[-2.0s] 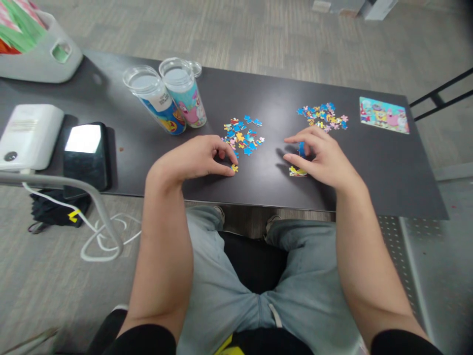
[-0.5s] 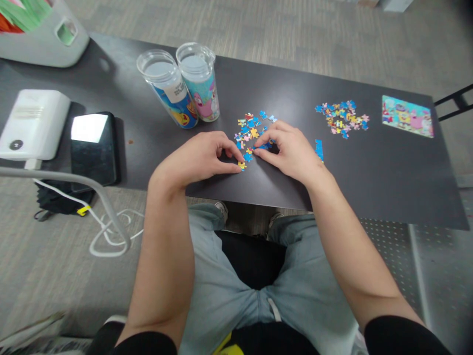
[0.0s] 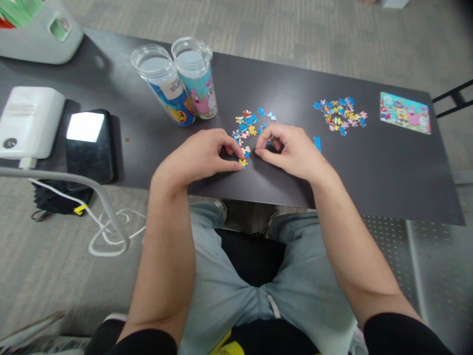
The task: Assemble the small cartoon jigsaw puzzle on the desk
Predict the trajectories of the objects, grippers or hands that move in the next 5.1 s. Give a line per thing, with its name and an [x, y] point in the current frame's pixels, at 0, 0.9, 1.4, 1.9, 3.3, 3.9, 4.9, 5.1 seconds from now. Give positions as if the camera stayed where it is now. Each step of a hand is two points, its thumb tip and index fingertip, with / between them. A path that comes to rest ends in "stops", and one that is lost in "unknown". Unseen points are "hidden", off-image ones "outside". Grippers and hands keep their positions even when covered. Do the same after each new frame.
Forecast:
yellow and blue puzzle piece: [243, 163] [251, 167] [254, 167] [255, 168] [260, 169] stops
multicolored puzzle piece with blue edge: [247, 151] [247, 151] [264, 165] [270, 164] [265, 169] [264, 170] [268, 171] [268, 171]
left hand: [240, 167]/[240, 162] [250, 171]/[249, 167] [253, 173]/[249, 168] [250, 172]/[251, 169] [257, 173]/[257, 169] [230, 136]/[229, 136] [252, 138]/[250, 132] [251, 139]/[251, 134]
right hand: [254, 155]/[255, 152] [273, 164]/[266, 164] [263, 172]/[266, 170] [268, 172]/[272, 169] [268, 174]/[263, 170] [265, 173]/[265, 174] [275, 157]/[275, 154] [276, 155]/[275, 154]

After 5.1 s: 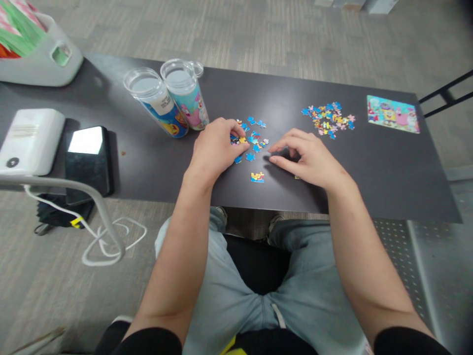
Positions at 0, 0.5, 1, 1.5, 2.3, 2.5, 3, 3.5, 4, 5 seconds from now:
pink puzzle piece: hidden hidden [236, 145] [236, 149] [262, 143] [270, 148] [292, 154] [282, 168] [275, 169] [275, 169]
yellow puzzle piece: [242, 140] [228, 142] [217, 150] stops
left hand: [244, 147]/[243, 142] [235, 135]/[227, 139] [225, 143]/[217, 145] [228, 152]/[225, 149] [242, 154]/[235, 150] [264, 157]/[260, 142] [303, 159]/[285, 156] [290, 165]/[286, 167] [285, 166]/[281, 167] [230, 137]/[222, 141]
right hand: [268, 162]/[267, 160] [268, 160]/[267, 157] [253, 149]/[251, 149] [243, 149]/[241, 151] [260, 147]/[265, 141] [266, 152]/[271, 146] [292, 148]/[295, 143] [302, 145]/[306, 141] [294, 151]/[298, 146] [271, 173]/[275, 168]

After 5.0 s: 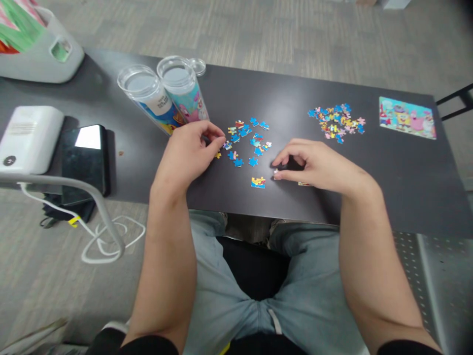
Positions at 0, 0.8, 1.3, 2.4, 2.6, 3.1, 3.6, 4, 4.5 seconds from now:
white and lavender puzzle piece: [227, 145] [228, 146] [248, 149] [297, 180] stops
left hand: [231, 139]/[223, 143] [226, 153]/[225, 148] [253, 152]/[248, 151] [295, 178]/[293, 181] [295, 167]/[287, 168] [248, 138]/[243, 140] [233, 147]/[227, 146] [231, 158]/[232, 156] [234, 131]/[241, 124]
right hand: [273, 179]/[277, 173] [262, 143]/[262, 141] [269, 134]/[271, 129] [299, 183]/[299, 167] [297, 182]/[299, 167] [294, 166]/[294, 160] [271, 149]/[270, 146] [267, 148]/[268, 147] [269, 141]/[270, 139]

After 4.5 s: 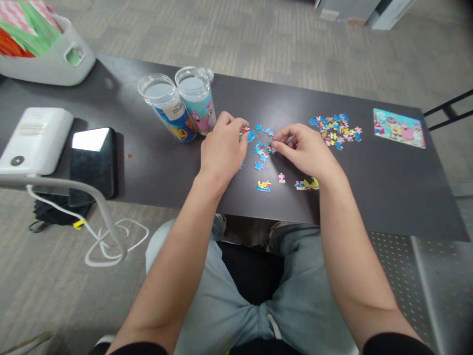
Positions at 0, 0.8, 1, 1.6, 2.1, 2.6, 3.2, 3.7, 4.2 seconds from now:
pink puzzle piece: [282, 178] [282, 178] [282, 178] [282, 178] [282, 178] [282, 178] [282, 178] [272, 171] [270, 172]
red and cream puzzle piece: [245, 129] [248, 129] [255, 129] [294, 184] [287, 180] [287, 180] hidden hidden hidden
left hand: [240, 136]/[247, 130] [244, 133]/[248, 129] [257, 133]/[256, 133] [299, 184]/[292, 184] [283, 179]/[280, 177] [263, 134]/[253, 139] [250, 148]/[245, 146] [260, 151]/[255, 150] [263, 149]/[255, 150]
right hand: [273, 146]/[274, 145] [298, 150]/[299, 145] [305, 156]/[306, 148] [304, 175]/[306, 165] [289, 187]/[293, 178] [283, 185]/[288, 185] [279, 184]/[281, 178] [273, 177]/[275, 170] [270, 179]/[273, 172]

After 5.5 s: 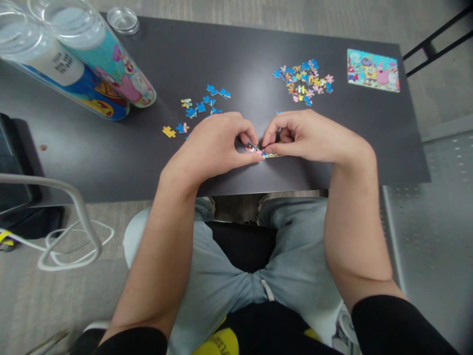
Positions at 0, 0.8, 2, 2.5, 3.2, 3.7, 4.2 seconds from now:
pink puzzle piece: [261, 151] [260, 151] [258, 151] [255, 153] stops
red and blue puzzle piece: hidden hidden hidden hidden [220, 119] [216, 121] [210, 117]
left hand: [263, 156]/[253, 152] [262, 156]/[256, 154] [251, 156]/[250, 154] [248, 147]/[244, 148] [178, 116]/[175, 117] [171, 122]/[168, 126] [185, 123]/[181, 129]
right hand: [259, 160]/[267, 151] [262, 158]/[265, 155] [257, 160]/[263, 155] [256, 160]/[259, 159] [239, 129]/[242, 131] [216, 124]/[219, 121] [212, 122]/[213, 121]

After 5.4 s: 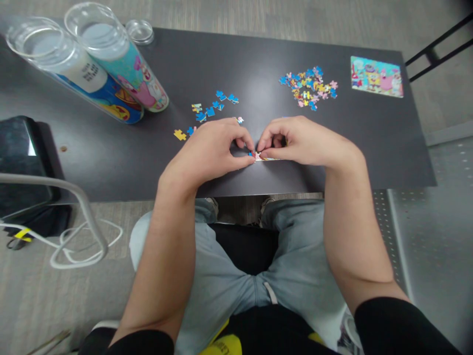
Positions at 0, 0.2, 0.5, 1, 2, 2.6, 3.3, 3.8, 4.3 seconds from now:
left hand: [252, 160]/[251, 156] [252, 157]/[251, 156] [249, 154]/[248, 154] [237, 168]/[235, 156] [182, 137]/[182, 131] [184, 139]/[184, 138] [183, 141]/[183, 136] [185, 140]/[187, 134] [201, 138]/[203, 130]
right hand: [257, 161]/[264, 157] [258, 161]/[263, 157] [254, 162]/[263, 157] [252, 159]/[259, 155] [230, 161]/[242, 152] [219, 123]/[226, 121] [232, 105]/[237, 101] [226, 139]/[231, 127] [232, 138]/[231, 131]

